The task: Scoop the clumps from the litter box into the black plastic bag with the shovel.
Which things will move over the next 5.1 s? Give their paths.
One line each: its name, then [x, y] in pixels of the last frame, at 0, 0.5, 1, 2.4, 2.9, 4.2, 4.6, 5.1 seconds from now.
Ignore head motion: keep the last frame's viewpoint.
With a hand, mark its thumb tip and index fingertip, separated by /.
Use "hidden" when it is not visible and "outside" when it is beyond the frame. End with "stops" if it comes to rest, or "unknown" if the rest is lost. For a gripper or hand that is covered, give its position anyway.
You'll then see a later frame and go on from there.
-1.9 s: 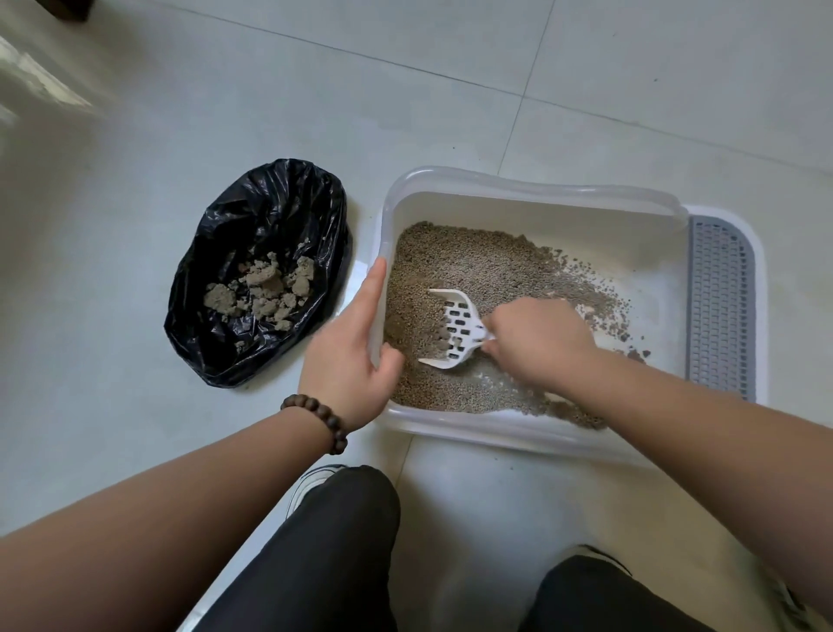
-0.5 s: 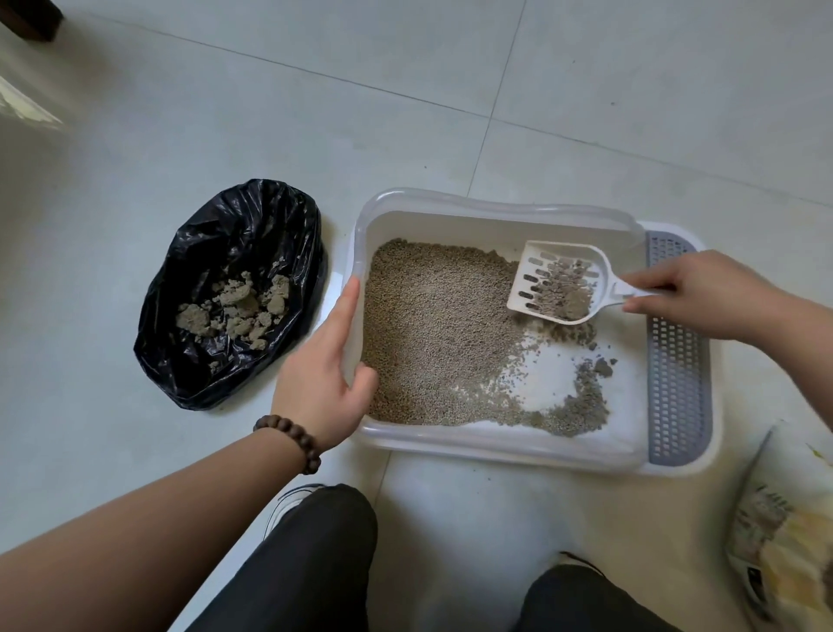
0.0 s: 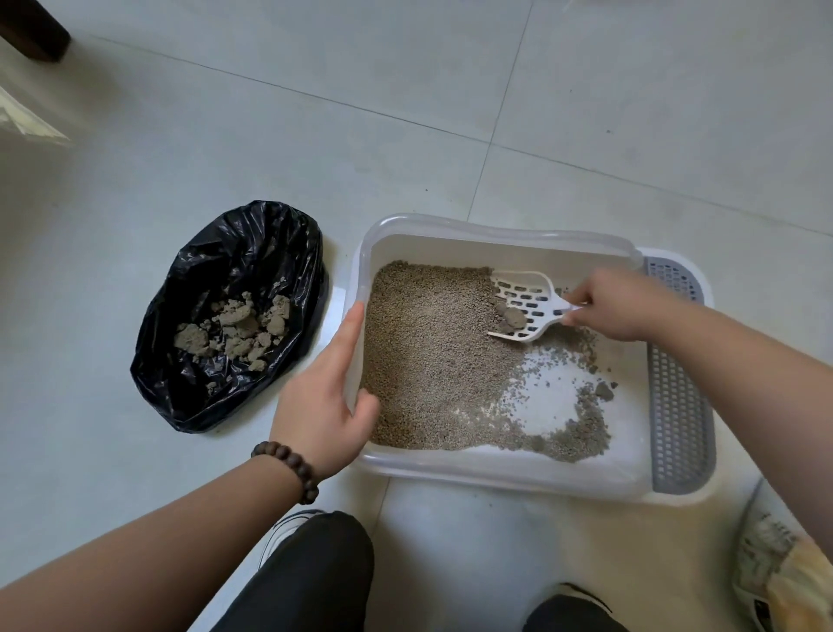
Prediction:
white slotted litter shovel: [527, 308] [440, 297] [432, 300] [477, 344] [488, 284] [213, 255] [426, 171] [770, 333]
left hand: [370, 396]/[365, 302] [368, 398]/[373, 305] [370, 393]/[377, 301] [371, 386]/[373, 300] [366, 385]/[368, 298] [364, 385]/[359, 292] [378, 381]/[372, 297] [417, 382]/[405, 299]
right hand: [560, 313]/[562, 311] [462, 301]/[460, 304] [477, 317]/[461, 300] [526, 368]/[508, 338] [545, 321]/[526, 289] [298, 241]/[290, 248] [486, 245]/[485, 199] [754, 396]/[766, 402]

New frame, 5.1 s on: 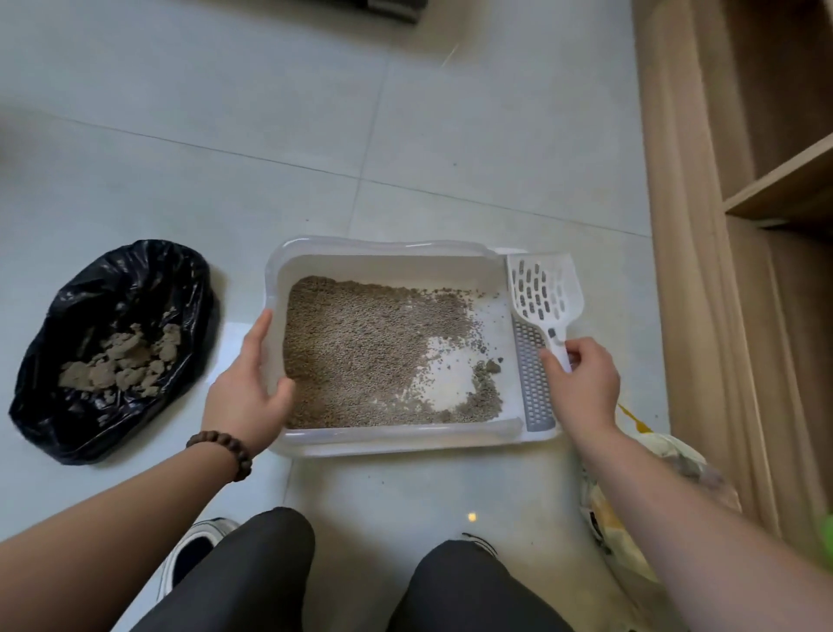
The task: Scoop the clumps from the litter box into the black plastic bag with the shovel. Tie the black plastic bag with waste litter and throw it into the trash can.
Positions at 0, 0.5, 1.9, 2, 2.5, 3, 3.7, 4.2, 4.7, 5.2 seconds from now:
white slotted litter shovel: [547, 300] [539, 298] [410, 297] hidden hidden hidden hidden hidden hidden hidden
black plastic bag of litter clumps: [115, 352] [115, 352] [115, 352] [115, 352] [111, 351] [81, 348] [24, 337] outside outside outside
left hand: [289, 375]/[267, 306] [283, 373]/[266, 309] [16, 444]/outside [30, 431]/outside [37, 418]/[41, 416] [11, 384]/outside outside outside outside outside
right hand: [544, 347]/[555, 351] [532, 347]/[544, 350] [123, 332]/[138, 269] [135, 319]/[147, 262] [164, 318]/[171, 287] [133, 286]/[161, 235] [97, 273]/[110, 280] [43, 184]/[47, 217] outside/[58, 184] [66, 231]/[44, 239]

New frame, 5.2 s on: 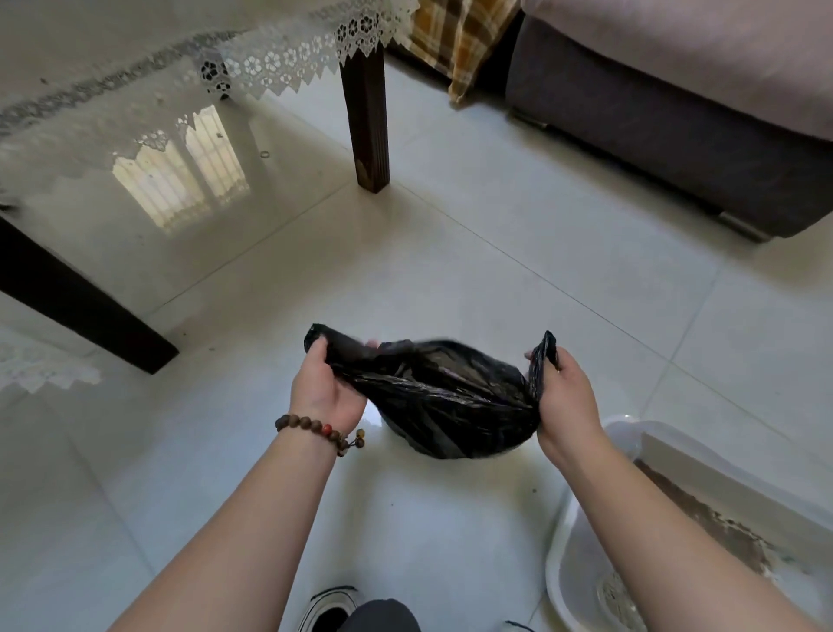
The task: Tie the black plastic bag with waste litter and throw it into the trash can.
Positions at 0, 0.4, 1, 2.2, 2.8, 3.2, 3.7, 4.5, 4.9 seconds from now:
black plastic bag of litter clumps: [442, 396] [449, 394] [460, 414] [445, 409] [442, 401] [440, 422] [442, 421] [437, 424] [443, 431]
left hand: [334, 331]/[357, 333] [390, 341]/[416, 348] [392, 334]/[403, 353] [376, 349]/[395, 362] [475, 360]/[466, 376] [458, 363]/[484, 405] [448, 376]/[465, 386] [421, 397]/[432, 378] [443, 402]/[445, 383]
right hand: [534, 355]/[526, 358] [512, 366]/[510, 365] [546, 362]/[520, 382] [487, 354]/[485, 347] [453, 390]/[438, 380] [445, 350]/[436, 355] [475, 399]/[461, 393] [452, 415]/[457, 417] [460, 383]/[446, 408]

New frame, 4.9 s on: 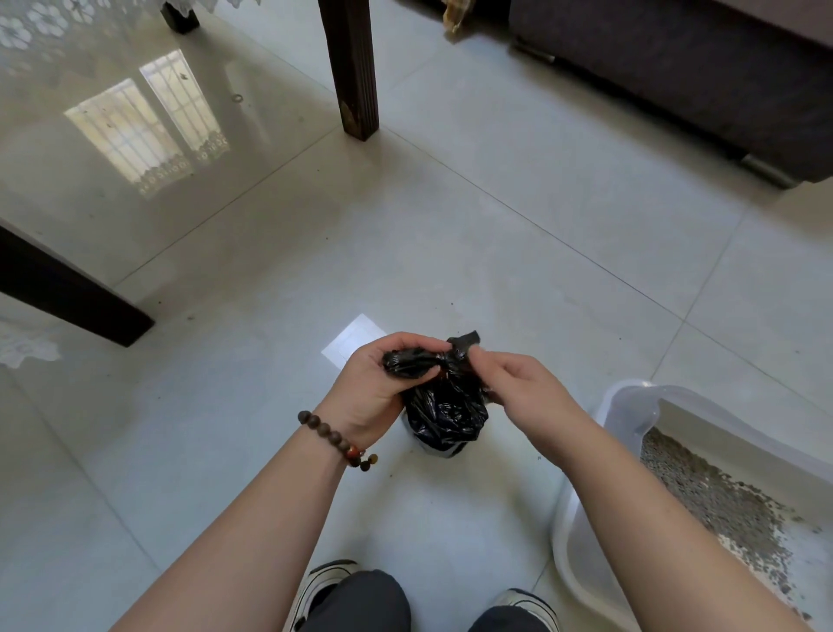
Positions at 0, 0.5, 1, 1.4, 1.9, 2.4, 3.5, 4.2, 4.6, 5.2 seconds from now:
black plastic bag of litter clumps: [444, 404] [445, 396] [444, 394] [433, 402] [448, 377] [478, 254] hidden hidden hidden hidden
left hand: [444, 374]/[445, 351] [414, 348]/[427, 349] [368, 368]/[377, 370] [368, 372]/[377, 374] [388, 370]/[392, 368] [315, 277]/[399, 329] unknown
right hand: [463, 352]/[448, 379] [497, 342]/[490, 344] [532, 360]/[534, 357] [444, 382]/[438, 355] [470, 353]/[445, 331] [513, 85]/[498, 31] unknown

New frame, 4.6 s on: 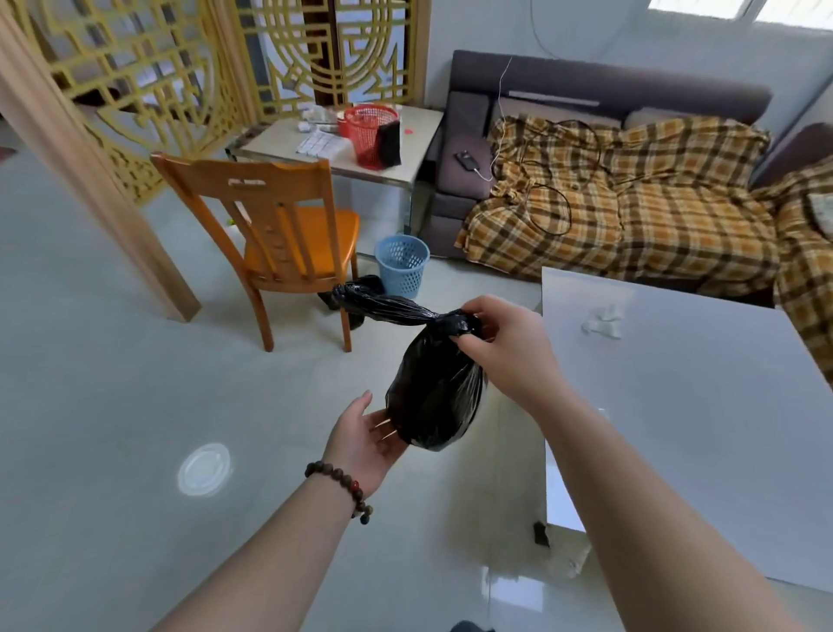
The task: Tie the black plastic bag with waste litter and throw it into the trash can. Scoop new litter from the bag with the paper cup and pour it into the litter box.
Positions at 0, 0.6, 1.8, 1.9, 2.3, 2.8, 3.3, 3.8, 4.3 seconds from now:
black plastic bag of litter clumps: [436, 383] [442, 207] [401, 213] [400, 228] [401, 264] stops
left hand: [375, 392]/[405, 410] [407, 242]/[425, 254] [385, 231]/[394, 238] [387, 238]/[391, 241] [391, 255]/[385, 256] [389, 219]/[382, 221] [401, 171]/[391, 171] [431, 157]/[425, 151] [472, 195]/[478, 188]
right hand: [458, 335]/[456, 320] [450, 185]/[446, 175] [406, 211]/[402, 204] [406, 227]/[401, 223] [405, 259]/[403, 258] [412, 217]/[414, 217] [434, 168]/[441, 167] [461, 163]/[474, 163] [501, 208]/[524, 214]

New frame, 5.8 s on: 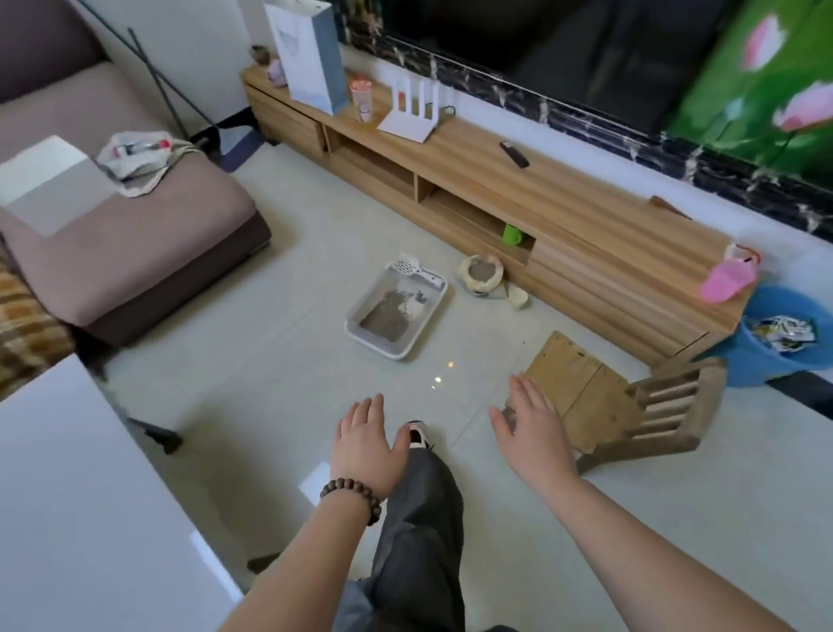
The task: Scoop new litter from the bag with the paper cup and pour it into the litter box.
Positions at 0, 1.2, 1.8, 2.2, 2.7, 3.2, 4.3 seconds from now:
white paper cup: [518, 297] [518, 297] [518, 297] [518, 297] [512, 297] [490, 259] [482, 266]
left hand: [404, 417]/[376, 387] [438, 195]/[421, 188] [482, 207]/[466, 199] [478, 261]/[467, 249] [478, 280]/[468, 259] stops
right hand: [494, 403]/[513, 370] [505, 200]/[521, 192] [517, 216]/[528, 211] [514, 274]/[525, 270] [519, 294]/[522, 296] [495, 259]/[496, 258] [475, 274]/[483, 262]

